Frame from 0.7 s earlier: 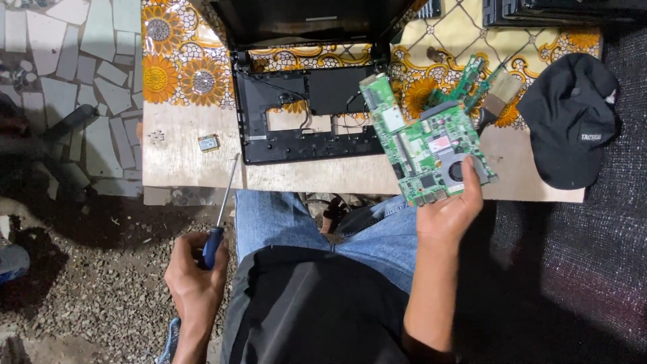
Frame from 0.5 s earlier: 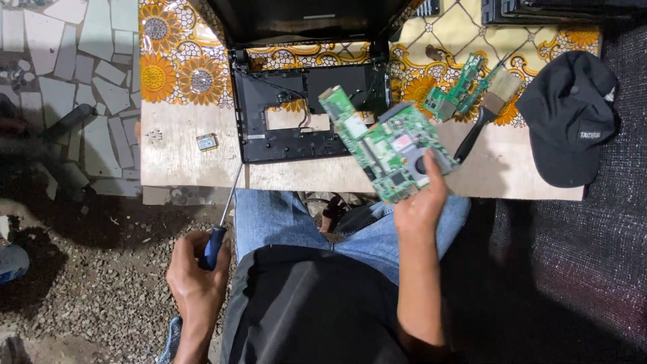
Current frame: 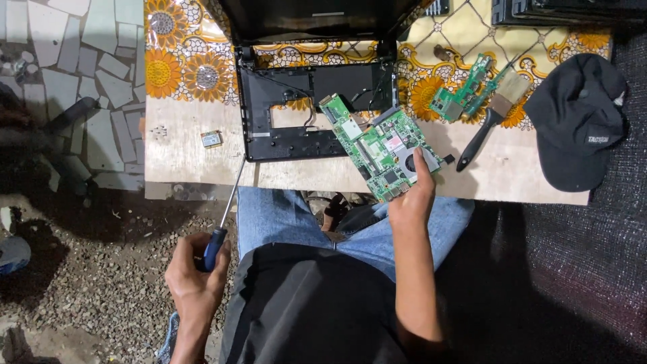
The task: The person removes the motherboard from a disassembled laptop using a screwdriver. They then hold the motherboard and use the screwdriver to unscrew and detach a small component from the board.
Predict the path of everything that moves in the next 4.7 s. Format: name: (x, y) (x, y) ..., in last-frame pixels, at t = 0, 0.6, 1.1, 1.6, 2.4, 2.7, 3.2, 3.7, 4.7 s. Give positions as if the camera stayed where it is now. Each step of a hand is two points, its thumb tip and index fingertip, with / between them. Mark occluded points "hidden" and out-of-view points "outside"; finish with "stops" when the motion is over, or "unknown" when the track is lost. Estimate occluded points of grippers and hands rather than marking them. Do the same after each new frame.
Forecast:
green laptop motherboard with fan: (384, 152) (386, 151) (388, 149) (386, 145) (380, 143) (380, 143) (380, 143) (388, 143) (399, 155)
blue-handled screwdriver: (223, 221) (220, 228) (217, 214) (214, 212) (237, 223) (184, 222) (185, 219) (285, 188) (331, 213)
left hand: (226, 248)/(208, 240) (212, 246)/(217, 251) (213, 237)/(207, 236) (212, 235)/(205, 231) (230, 249)/(224, 242) (186, 246)/(182, 244) (187, 242)/(184, 240) (276, 211)/(272, 209) (316, 240)/(313, 224)
right hand: (418, 153)/(419, 145) (418, 151)/(416, 142) (419, 152)/(449, 161) (435, 158)/(458, 138) (272, 145)/(274, 151) (223, 153)/(230, 153) (228, 169)/(234, 158) (391, 161)/(431, 121) (419, 175)/(420, 163)

